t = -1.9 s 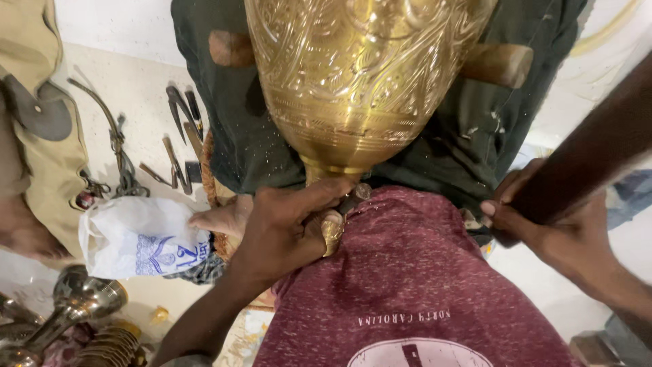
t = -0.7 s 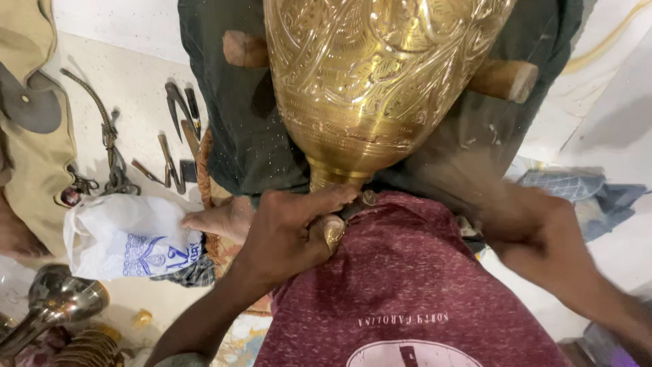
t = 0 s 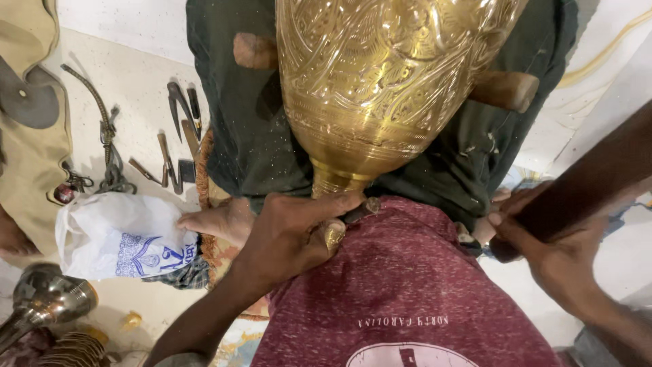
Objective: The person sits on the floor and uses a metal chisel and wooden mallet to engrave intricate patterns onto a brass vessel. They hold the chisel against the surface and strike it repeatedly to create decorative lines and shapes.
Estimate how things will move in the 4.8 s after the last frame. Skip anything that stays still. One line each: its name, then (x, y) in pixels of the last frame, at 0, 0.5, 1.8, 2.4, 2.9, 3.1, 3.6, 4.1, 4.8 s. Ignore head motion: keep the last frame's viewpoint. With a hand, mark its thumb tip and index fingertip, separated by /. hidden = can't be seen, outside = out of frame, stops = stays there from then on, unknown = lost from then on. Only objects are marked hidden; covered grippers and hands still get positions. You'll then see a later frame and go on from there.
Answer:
large engraved brass vessel: (385, 73) (383, 69) (375, 76) (376, 79) (380, 84) (385, 81) (396, 81) (399, 78) (400, 77)
metal chisel: (360, 212) (352, 214) (359, 216) (353, 223) (352, 223) (351, 223) (353, 227) (362, 221) (354, 226)
wooden mallet stick: (581, 183) (433, 207) (447, 203) (515, 204) (500, 206) (553, 182) (582, 163) (469, 204) (439, 212)
left hand: (332, 227)/(358, 195) (322, 234)/(354, 196) (316, 233)/(358, 201) (313, 233)/(353, 211) (312, 238)/(354, 205) (313, 242)/(351, 206) (317, 245)/(342, 221) (319, 248)/(343, 224) (319, 246)/(351, 217)
right hand: (492, 216)/(501, 219) (480, 243)/(483, 231) (469, 242)/(474, 222) (466, 246)/(477, 233) (484, 249)/(477, 222) (491, 255)/(481, 221) (498, 226)/(516, 238) (494, 238)/(495, 224) (497, 240)/(499, 217)

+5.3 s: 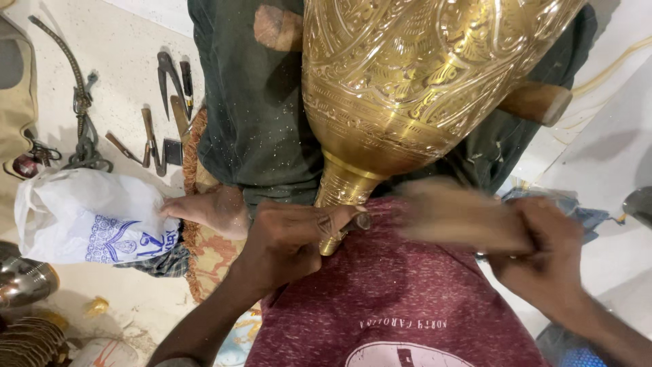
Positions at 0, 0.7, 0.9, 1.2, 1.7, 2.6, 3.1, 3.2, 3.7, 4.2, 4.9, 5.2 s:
large engraved brass vessel: (416, 73) (418, 68) (420, 69) (427, 66) (477, 24) (487, 25) (481, 28) (481, 23) (483, 22) (483, 22) (480, 30) (482, 31)
metal chisel: (354, 224) (354, 221) (351, 221) (315, 199) (332, 165) (352, 169) (349, 172) (352, 173) (351, 174) (351, 176) (350, 181) (352, 184)
wooden mallet stick: (464, 217) (488, 204) (445, 217) (452, 215) (454, 115) (429, 68) (424, 74) (438, 97) (400, 76) (408, 77) (443, 120) (395, 79)
left hand: (316, 239)/(348, 219) (316, 240)/(352, 207) (313, 239)/(344, 215) (310, 207)/(320, 196) (341, 176)/(326, 140) (351, 179)/(356, 155) (350, 179)/(356, 158) (351, 180)/(357, 158) (352, 187)/(356, 160) (353, 187)/(360, 167) (356, 192)/(356, 165) (354, 197)/(354, 170)
right hand: (484, 237)/(490, 232) (487, 238)/(493, 222) (482, 250)/(483, 213) (496, 259)/(501, 226) (540, 214)/(530, 104) (554, 82)/(436, 36) (556, 70)/(441, 45) (558, 72)/(443, 46) (507, 84)/(409, 55) (538, 102)/(444, 83) (536, 105)/(438, 78) (507, 102)/(420, 48)

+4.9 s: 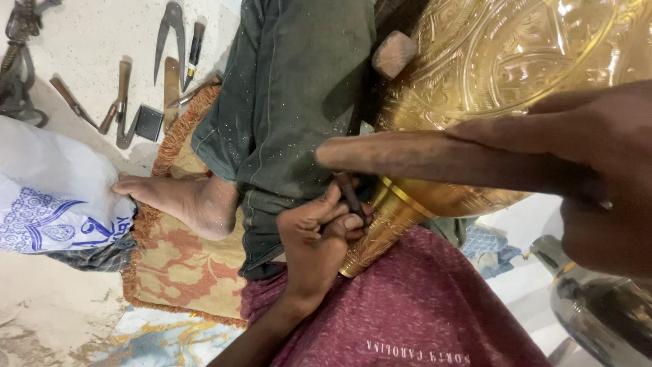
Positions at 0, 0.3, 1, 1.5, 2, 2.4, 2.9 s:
large engraved brass vessel: (504, 92) (503, 93) (497, 98) (492, 104) (493, 101) (489, 100) (477, 104)
metal chisel: (349, 196) (349, 198) (344, 204) (337, 206) (336, 206) (332, 207) (329, 207)
wooden mallet stick: (458, 161) (433, 115) (438, 101) (463, 102) (440, 122) (435, 119) (454, 104)
left hand: (353, 207)/(358, 181) (349, 211)/(354, 185) (348, 221)/(350, 191) (340, 219)/(343, 197) (335, 217)/(342, 195) (334, 220)/(338, 196) (329, 224)/(333, 194)
right hand: (540, 170)/(465, 123) (527, 164)/(467, 96) (547, 191)/(475, 153) (542, 199)/(481, 160) (524, 186)/(463, 137) (516, 175)/(483, 113) (531, 196)/(480, 153)

